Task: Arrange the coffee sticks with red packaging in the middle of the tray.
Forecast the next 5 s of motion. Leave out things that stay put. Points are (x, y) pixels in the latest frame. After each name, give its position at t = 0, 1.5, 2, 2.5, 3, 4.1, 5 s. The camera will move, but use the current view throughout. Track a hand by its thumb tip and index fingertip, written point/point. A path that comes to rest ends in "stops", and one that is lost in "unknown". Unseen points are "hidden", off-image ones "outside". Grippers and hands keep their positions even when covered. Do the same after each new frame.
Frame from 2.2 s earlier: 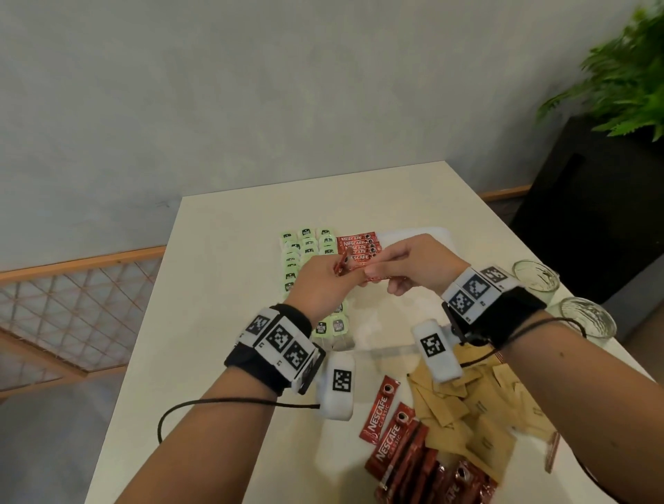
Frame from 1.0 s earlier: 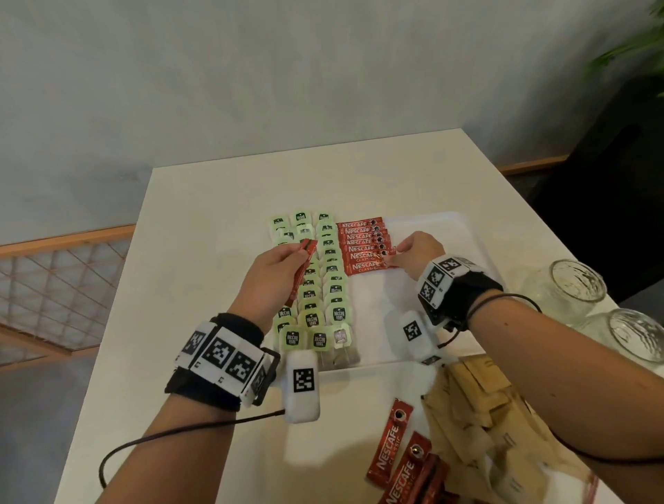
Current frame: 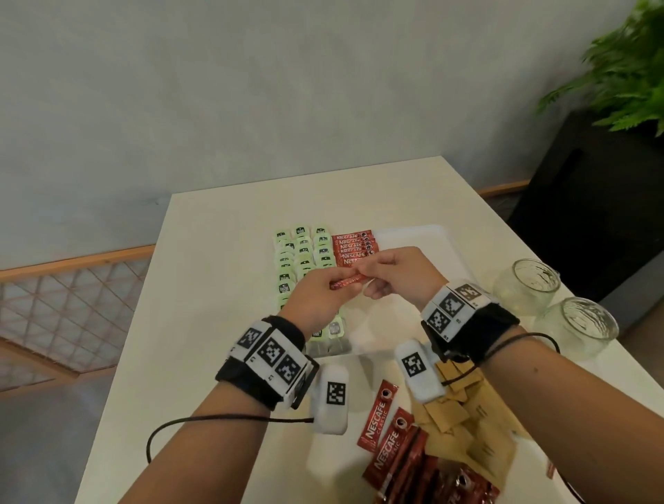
red Nescafe coffee stick: (350, 281) (366, 278) stops
red Nescafe coffee stick: hidden hidden hidden outside outside (421, 390) (387, 311)
red Nescafe coffee stick: (378, 415) (378, 415) (378, 415) (378, 415) (383, 403) (379, 368) (348, 305)
left hand: (361, 280)/(364, 277) (308, 255)/(315, 252) (309, 252)/(317, 248) (394, 387)/(371, 371) (375, 406)/(365, 394) (411, 368)/(400, 387) (376, 308)/(377, 312)
right hand: (361, 266)/(354, 267) (386, 270)/(402, 262) (382, 258)/(401, 253) (421, 357)/(426, 333) outside/(448, 481) (439, 380)/(421, 361) (392, 310)/(401, 317)

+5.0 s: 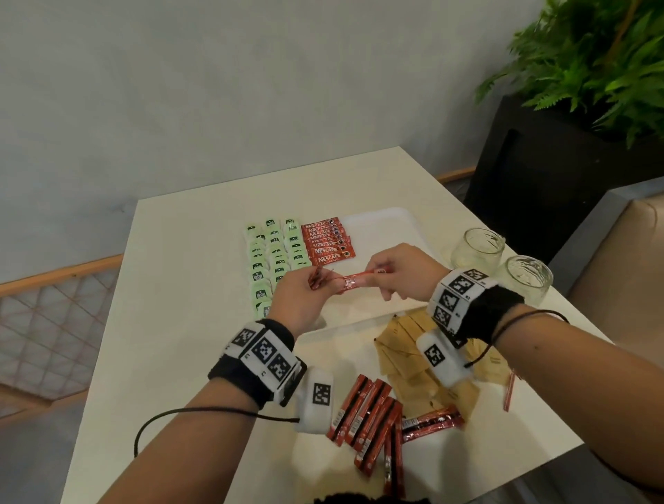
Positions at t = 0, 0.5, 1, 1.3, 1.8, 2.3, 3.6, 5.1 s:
red Nescafe coffee stick: (353, 282) (350, 274) (335, 265) stops
red Nescafe coffee stick: hidden hidden (289, 261) (290, 264) (323, 268) (329, 258) (336, 273) hidden
red Nescafe coffee stick: (315, 277) (280, 257) (274, 256) (274, 261) (301, 264) (282, 255) (279, 236) (322, 265)
left hand: (342, 279)/(343, 282) (289, 260)/(296, 259) (287, 251)/(294, 257) (291, 253)/(290, 270) (325, 257)/(325, 274) (310, 258)/(314, 263) (275, 243)/(288, 245) (324, 261)/(325, 264)
right hand: (356, 279)/(366, 286) (368, 265)/(371, 271) (350, 259)/(365, 264) (344, 255)/(362, 262) (337, 241)/(339, 260) (351, 250)/(351, 256) (352, 264)/(361, 259) (332, 263)/(334, 266)

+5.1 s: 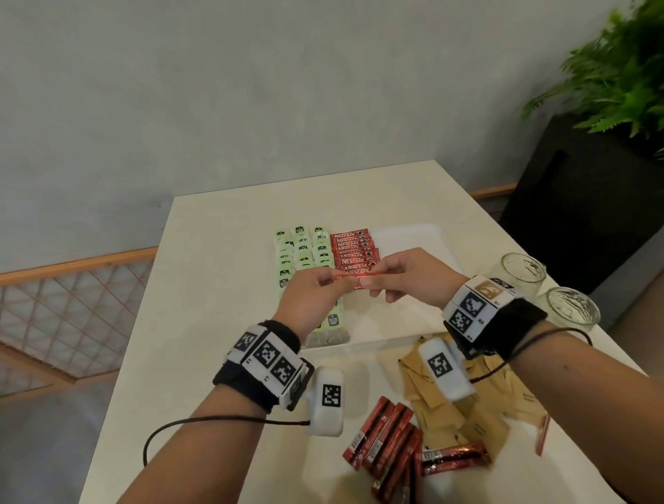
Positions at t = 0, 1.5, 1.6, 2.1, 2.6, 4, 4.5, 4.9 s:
red Nescafe coffee stick: (453, 457) (453, 457) (453, 457) (453, 457) (436, 457) (410, 321) (374, 292) (374, 300)
red Nescafe coffee stick: hidden hidden hidden hidden (396, 410) (380, 310) (339, 286) (336, 271)
red Nescafe coffee stick: hidden hidden hidden hidden (392, 399) (372, 307) (332, 285) (329, 271)
left hand: (356, 276)/(357, 280) (320, 253)/(331, 256) (330, 253)/(338, 258) (407, 420)/(376, 391) (392, 420)/(376, 403) (400, 320)/(396, 329) (355, 293)/(352, 305) (348, 277)/(345, 291)
right hand: (364, 279)/(365, 283) (383, 268)/(395, 263) (395, 252)/(404, 252) (439, 418)/(437, 402) (446, 467)/(448, 441) (402, 325)/(397, 318) (409, 293)/(409, 297) (394, 293)/(395, 297)

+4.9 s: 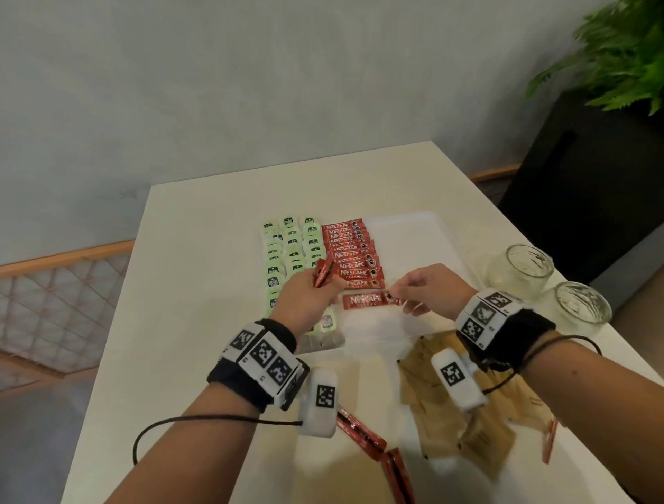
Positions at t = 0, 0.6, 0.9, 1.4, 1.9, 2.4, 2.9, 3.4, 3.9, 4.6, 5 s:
red Nescafe coffee stick: (370, 299) (364, 291) (361, 288) hidden hidden hidden (360, 290) stops
red Nescafe coffee stick: (328, 270) (309, 257) (316, 272) (364, 287) (360, 293) (366, 286) (368, 306) (360, 298) stops
red Nescafe coffee stick: (321, 270) (298, 259) (304, 273) (314, 282) (326, 292) (325, 282) (313, 269) (313, 286) (360, 291) (366, 279) (385, 315)
left hand: (341, 277)/(339, 292) (313, 259)/(322, 265) (325, 277)/(324, 289) (362, 271)/(364, 302) (356, 302)/(355, 297) (352, 277)/(348, 290) (308, 263)/(323, 270) (316, 284)/(322, 272) (362, 308)/(360, 277) (356, 275)/(357, 284) (314, 266)/(313, 266)
right hand: (392, 291)/(393, 296) (379, 283)/(390, 285) (373, 276)/(388, 278) (374, 275)/(375, 278) (383, 294)/(378, 275) (389, 281)/(384, 284) (386, 296)/(396, 289) (375, 284)/(390, 281) (366, 286)/(365, 294) (378, 274)/(380, 272) (406, 298)/(399, 301)

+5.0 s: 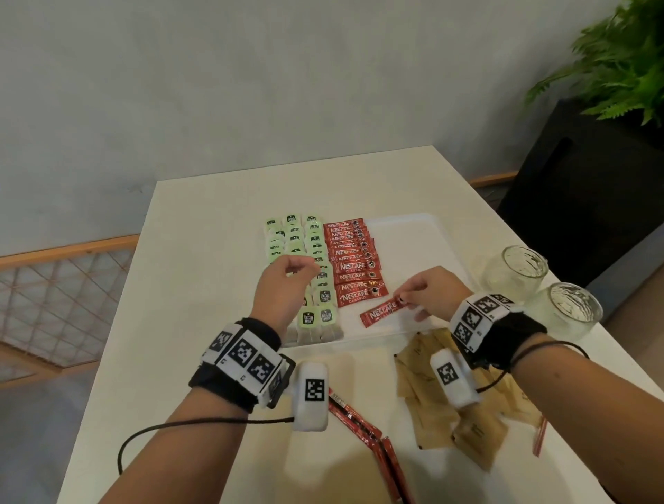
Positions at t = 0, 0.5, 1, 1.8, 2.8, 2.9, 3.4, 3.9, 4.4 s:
red Nescafe coffee stick: (383, 311) (363, 304) stops
red Nescafe coffee stick: (392, 471) (392, 471) (392, 471) (419, 443) (425, 320) (422, 318) (394, 278) (374, 322) (365, 313)
red Nescafe coffee stick: (353, 418) (353, 418) (353, 418) (355, 430) (383, 304) (385, 303) (353, 274) (307, 278) (318, 276)
left hand: (316, 260)/(315, 260) (314, 258)/(314, 254) (360, 334)/(359, 329) (370, 430)/(369, 419) (416, 304)/(402, 317) (417, 305)/(409, 313) (381, 268)/(378, 280) (311, 267)/(325, 264) (326, 283)/(335, 286)
right hand: (404, 295)/(397, 298) (382, 296)/(397, 285) (383, 320)/(398, 312) (401, 443)/(402, 407) (448, 392)/(429, 312) (424, 359)/(416, 310) (417, 282)/(416, 283) (391, 316)/(397, 313) (378, 302)/(396, 292)

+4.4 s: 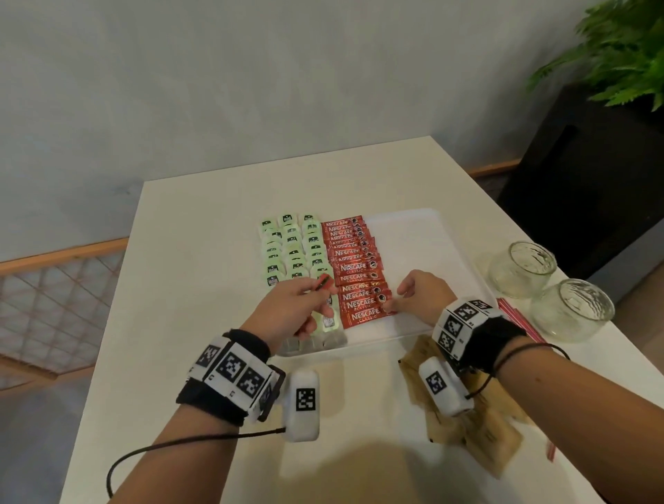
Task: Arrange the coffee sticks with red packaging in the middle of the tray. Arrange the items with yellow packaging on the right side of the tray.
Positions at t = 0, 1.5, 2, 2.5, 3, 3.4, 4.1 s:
red Nescafe coffee stick: (320, 283) (378, 308) (377, 331) stops
left hand: (327, 288)/(337, 291) (368, 302)/(368, 303) (362, 304)/(359, 299) (372, 321)/(369, 317) (432, 350)/(443, 354) (453, 362)/(411, 358) (450, 365)/(435, 349)
right hand: (381, 304)/(400, 293) (402, 299)/(403, 301) (401, 317)/(402, 314) (405, 301)/(404, 303) (481, 354)/(470, 334) (460, 351)/(478, 343) (463, 354)/(474, 362)

